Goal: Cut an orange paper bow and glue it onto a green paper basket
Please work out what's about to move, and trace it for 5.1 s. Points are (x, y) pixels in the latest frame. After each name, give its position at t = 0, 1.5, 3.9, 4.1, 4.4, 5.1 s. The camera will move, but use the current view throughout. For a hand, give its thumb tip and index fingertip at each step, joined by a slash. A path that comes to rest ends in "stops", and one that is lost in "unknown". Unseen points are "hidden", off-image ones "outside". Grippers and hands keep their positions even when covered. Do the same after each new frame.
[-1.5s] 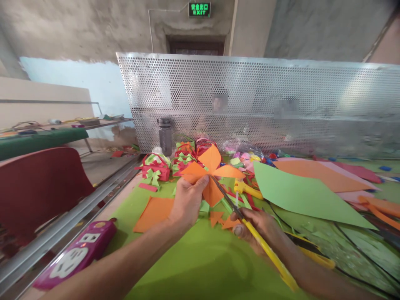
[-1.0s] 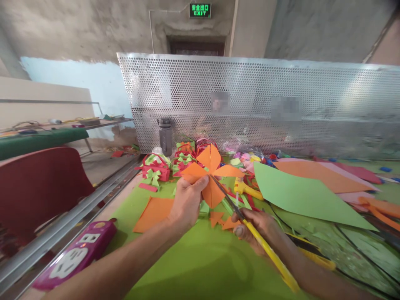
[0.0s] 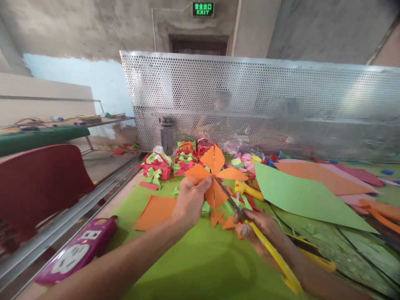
scissors with yellow and red handles: (253, 228) (253, 228) hidden (258, 233) (256, 233) (235, 247)
orange paper bow cutout: (213, 176) (212, 175) (213, 173) (213, 173) (200, 164) (216, 181)
left hand: (220, 177)/(218, 181) (218, 177)/(217, 179) (219, 174)/(217, 175) (220, 176)/(218, 176) (208, 166)/(203, 170) (220, 182)/(220, 188)

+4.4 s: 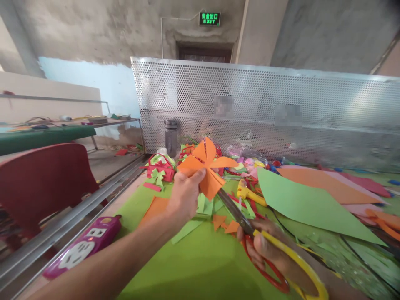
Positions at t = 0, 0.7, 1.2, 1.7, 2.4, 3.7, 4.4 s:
scissors with yellow and red handles: (260, 238) (238, 252) (241, 253) stops
orange paper bow cutout: (206, 167) (220, 184) (229, 196) (229, 198) (219, 183) (233, 201) (234, 204)
orange paper scrap: hidden hidden (240, 212) (235, 215) (236, 216) (240, 227) (240, 227)
left hand: (213, 169)/(208, 173) (224, 186)/(224, 192) (234, 199)/(229, 207) (237, 201)/(231, 200) (223, 184)/(220, 184) (238, 207)/(235, 207) (234, 198)/(232, 202)
right hand: (249, 239)/(241, 243) (235, 247)/(230, 230) (235, 219)/(233, 226) (235, 223)/(233, 228) (239, 219)/(246, 230) (244, 206)/(243, 212) (246, 209)/(249, 215)

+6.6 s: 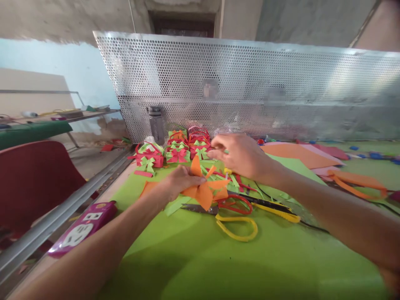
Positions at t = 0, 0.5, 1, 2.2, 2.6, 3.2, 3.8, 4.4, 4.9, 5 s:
scissors with yellow and red handles: (224, 214) (222, 214) (234, 181) (243, 203) (240, 210) (240, 211) (239, 212) (239, 211) (235, 189) (234, 189)
orange paper bow cutout: (204, 183) (187, 169) hidden (193, 187) (198, 195) stops
left hand: (208, 178)/(204, 180) (195, 166)/(189, 165) unknown
right hand: (209, 156)/(213, 156) (228, 220)/(218, 205) (231, 182)/(234, 183) (237, 210)/(232, 204) (228, 224)/(233, 216) unknown

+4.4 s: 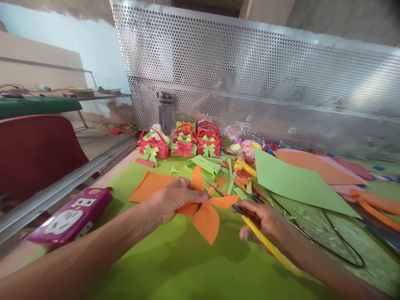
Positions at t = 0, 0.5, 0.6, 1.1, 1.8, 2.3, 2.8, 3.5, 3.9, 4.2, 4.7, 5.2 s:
scissors with yellow and red handles: (250, 223) (243, 194) (242, 194) (243, 195) (246, 193) stops
orange paper bow cutout: (207, 201) (204, 199) (204, 198) (210, 201) (214, 214) stops
left hand: (212, 200)/(208, 199) (211, 195)/(208, 193) (210, 195)/(208, 193) (216, 198)/(213, 195) (220, 198)/(209, 195) (200, 192)/(198, 198) (205, 223)/(201, 213) (209, 220)/(211, 221) (210, 226)/(214, 227) (210, 223)/(214, 229) (211, 224)/(212, 231) (218, 225)/(215, 222)
right hand: (236, 231)/(237, 224) (243, 198)/(239, 186) (242, 197)/(238, 185) (244, 192)/(240, 184) (226, 216)/(224, 196) (230, 217)/(226, 198) (231, 215)/(225, 199) (234, 211)/(232, 190) (237, 240)/(236, 245) (247, 242)/(237, 246) (246, 240)/(237, 245) (243, 230)/(236, 240)

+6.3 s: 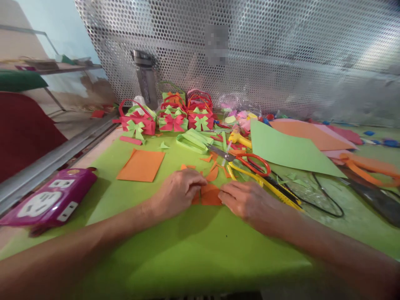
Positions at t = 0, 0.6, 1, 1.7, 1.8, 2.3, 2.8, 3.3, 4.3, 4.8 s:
orange paper bow cutout: (204, 187) (206, 188) (206, 188) (205, 188) (205, 188) (197, 174) (166, 152) (138, 133) (140, 154) (140, 154)
orange paper bow cutout: hidden hidden hidden hidden hidden (198, 197) (197, 187) (198, 187) (204, 189) (200, 189)
left hand: (197, 183)/(207, 188) (208, 192)/(209, 190) (204, 190)/(206, 191) (216, 202)/(208, 192) (202, 186)/(205, 191) (195, 167)/(193, 177) unknown
right hand: (232, 200)/(226, 204) (235, 193)/(226, 202) (237, 200)/(232, 207) (229, 194)/(228, 203) (225, 193)/(227, 202) (209, 228)/(209, 210) (210, 229)/(205, 210) (211, 228)/(208, 209) (214, 213)/(219, 205) (209, 185)/(209, 186)

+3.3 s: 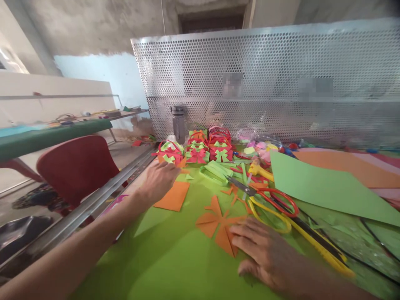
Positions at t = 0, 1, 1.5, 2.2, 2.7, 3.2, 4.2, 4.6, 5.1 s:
scissors with yellow and red handles: (261, 198) (261, 198) (261, 198) (261, 198) (261, 198) (261, 198) (257, 194) (252, 191) (228, 188)
orange paper bow cutout: (173, 167) (173, 183) stops
orange paper bow cutout: (223, 222) (228, 224) (223, 224) (223, 229) (231, 237) (222, 228) (229, 219) stops
left hand: (172, 172)/(177, 178) (247, 298)/(228, 244) outside/(234, 241) outside/(235, 249) outside/(245, 258) outside/(234, 247) (238, 274)/(235, 230) (236, 265)/(230, 229) (233, 262)/(232, 233)
right hand: (236, 270)/(232, 247) (238, 251)/(243, 244) (232, 219)/(232, 221) (208, 201)/(208, 183) (209, 201)/(209, 187) (224, 189)/(222, 175) (265, 203)/(259, 193) (260, 203)/(255, 194) (233, 191)/(233, 182)

